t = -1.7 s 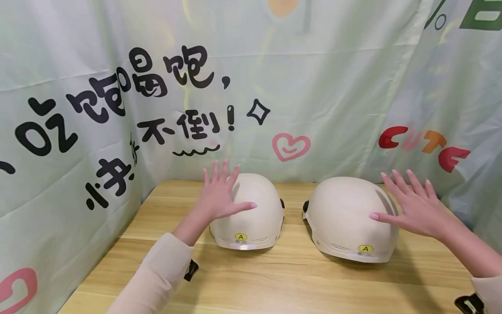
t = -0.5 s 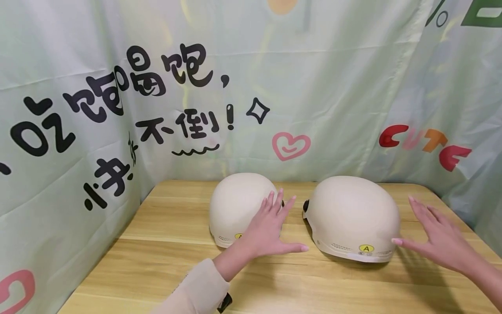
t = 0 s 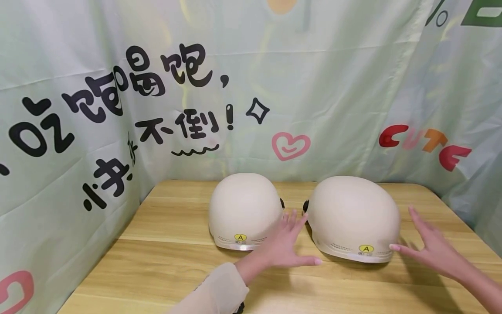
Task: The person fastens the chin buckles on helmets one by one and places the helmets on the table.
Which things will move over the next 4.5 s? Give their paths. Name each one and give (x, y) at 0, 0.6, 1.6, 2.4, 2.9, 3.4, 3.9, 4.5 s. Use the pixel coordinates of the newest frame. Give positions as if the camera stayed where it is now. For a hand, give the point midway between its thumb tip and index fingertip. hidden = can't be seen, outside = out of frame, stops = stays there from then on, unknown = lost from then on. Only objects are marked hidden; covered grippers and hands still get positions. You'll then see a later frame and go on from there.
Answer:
cream helmet with chin strap: (352, 217) (352, 217) (353, 217) (353, 217) (353, 217) (354, 210) (356, 198) (359, 186)
left hand: (318, 236) (321, 234) (326, 234) (326, 232) (326, 230) (327, 222) (328, 205) (331, 190)
right hand: (409, 224) (402, 236) (394, 242) (393, 241) (397, 241) (402, 229) (405, 216) (408, 194)

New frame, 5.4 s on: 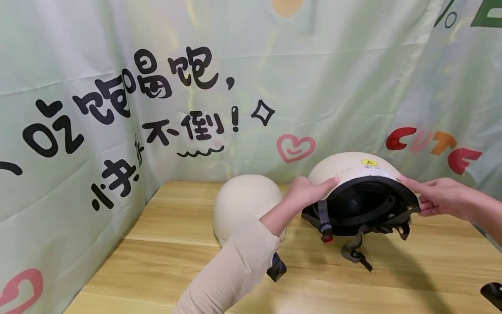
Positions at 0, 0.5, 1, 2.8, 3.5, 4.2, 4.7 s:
cream helmet with chin strap: (362, 194) (364, 193) (356, 193) (346, 207) (347, 208) (357, 210) (362, 213)
left hand: (332, 188) (327, 185) (319, 184) (314, 197) (312, 201) (317, 209) (324, 207)

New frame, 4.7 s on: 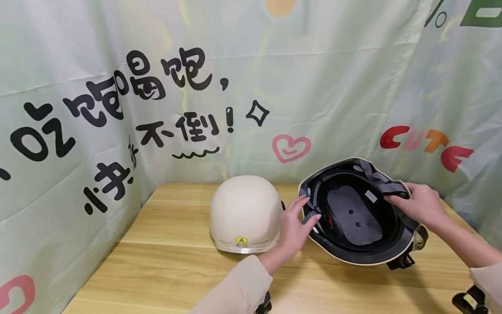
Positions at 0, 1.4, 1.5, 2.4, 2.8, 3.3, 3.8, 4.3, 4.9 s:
cream helmet with chin strap: (357, 211) (350, 219) (350, 219) (351, 218) (355, 217) (357, 213) (356, 209) (350, 209) (347, 208)
left hand: (320, 207) (336, 233) (335, 234) (337, 231) (337, 223) (331, 210) (328, 204) (324, 194) (322, 193)
right hand: (397, 200) (371, 188) (369, 188) (374, 186) (380, 188) (389, 187) (400, 202) (399, 212) (393, 213)

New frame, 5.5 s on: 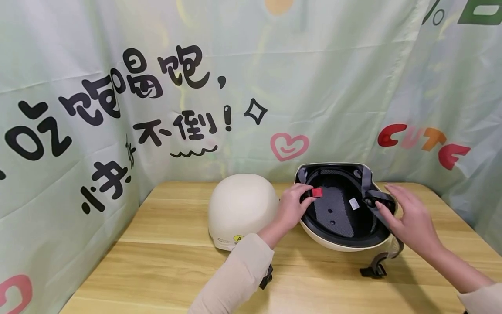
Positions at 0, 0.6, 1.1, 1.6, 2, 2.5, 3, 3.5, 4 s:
right hand: (386, 194) (387, 236) (390, 276) (384, 296) (383, 283) (380, 278) (376, 280) (367, 293) (359, 290)

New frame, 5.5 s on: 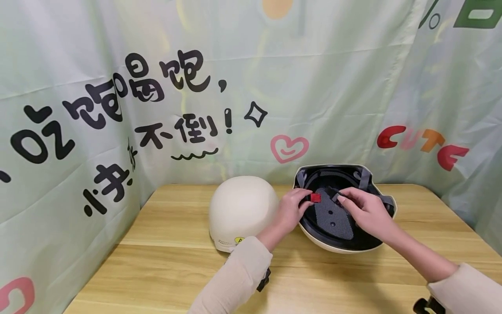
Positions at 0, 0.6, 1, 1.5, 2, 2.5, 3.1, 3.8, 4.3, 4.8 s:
right hand: (343, 199) (339, 193) (338, 198) (336, 194) (335, 195) (335, 193) (332, 197) (333, 204) stops

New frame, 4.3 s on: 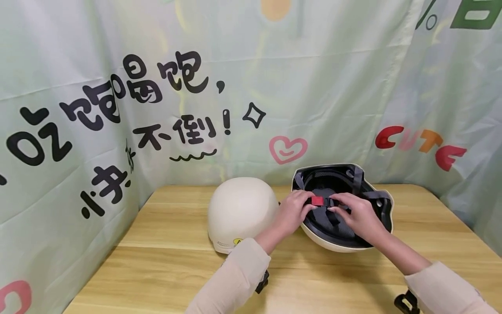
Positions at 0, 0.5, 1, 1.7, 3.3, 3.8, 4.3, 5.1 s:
cream helmet with chin strap: (341, 208) (342, 207) (343, 209) (343, 208) (342, 207) (343, 210) (341, 208) (341, 196)
left hand: (321, 202) (322, 203) (321, 205) (320, 196) (301, 168) (308, 170) (301, 172) (306, 174)
right hand: (336, 205) (335, 207) (330, 207) (335, 202) (380, 180) unknown

